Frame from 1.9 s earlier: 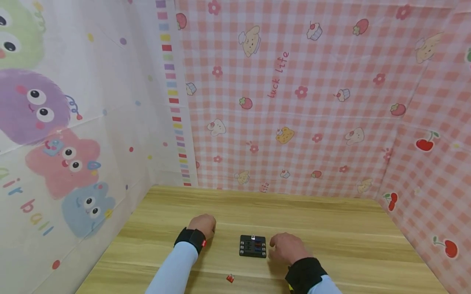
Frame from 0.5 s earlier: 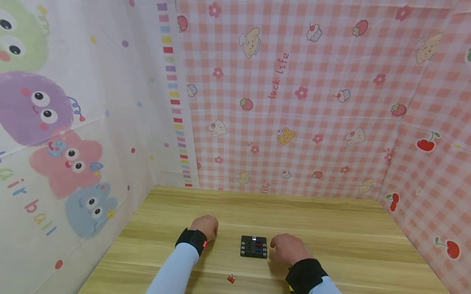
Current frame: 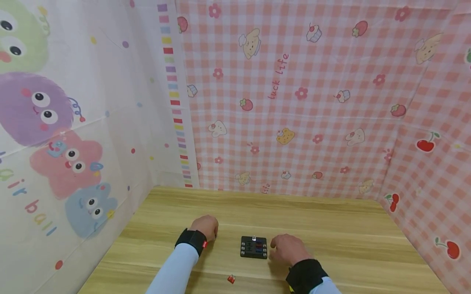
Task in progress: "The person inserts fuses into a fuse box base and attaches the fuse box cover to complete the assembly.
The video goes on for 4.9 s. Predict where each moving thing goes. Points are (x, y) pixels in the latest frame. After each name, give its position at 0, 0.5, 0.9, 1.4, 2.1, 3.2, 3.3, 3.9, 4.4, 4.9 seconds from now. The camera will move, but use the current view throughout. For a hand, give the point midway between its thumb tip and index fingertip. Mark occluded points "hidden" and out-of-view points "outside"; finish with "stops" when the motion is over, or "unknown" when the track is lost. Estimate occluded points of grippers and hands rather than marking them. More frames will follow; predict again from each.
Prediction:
blue blade fuse: hidden hidden hidden hidden hidden (238, 227) (239, 227) (244, 227) (247, 229) (248, 231)
left hand: (214, 233) (214, 232) (214, 232) (215, 231) (222, 228) (238, 226) (239, 226) (243, 226) (246, 228) (247, 229)

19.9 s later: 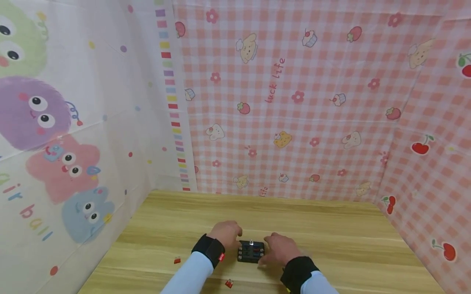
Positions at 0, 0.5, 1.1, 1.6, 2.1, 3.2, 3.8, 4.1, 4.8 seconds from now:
left hand: (239, 237) (231, 235) (222, 237) (210, 238) (200, 241) (183, 251) (182, 249) stops

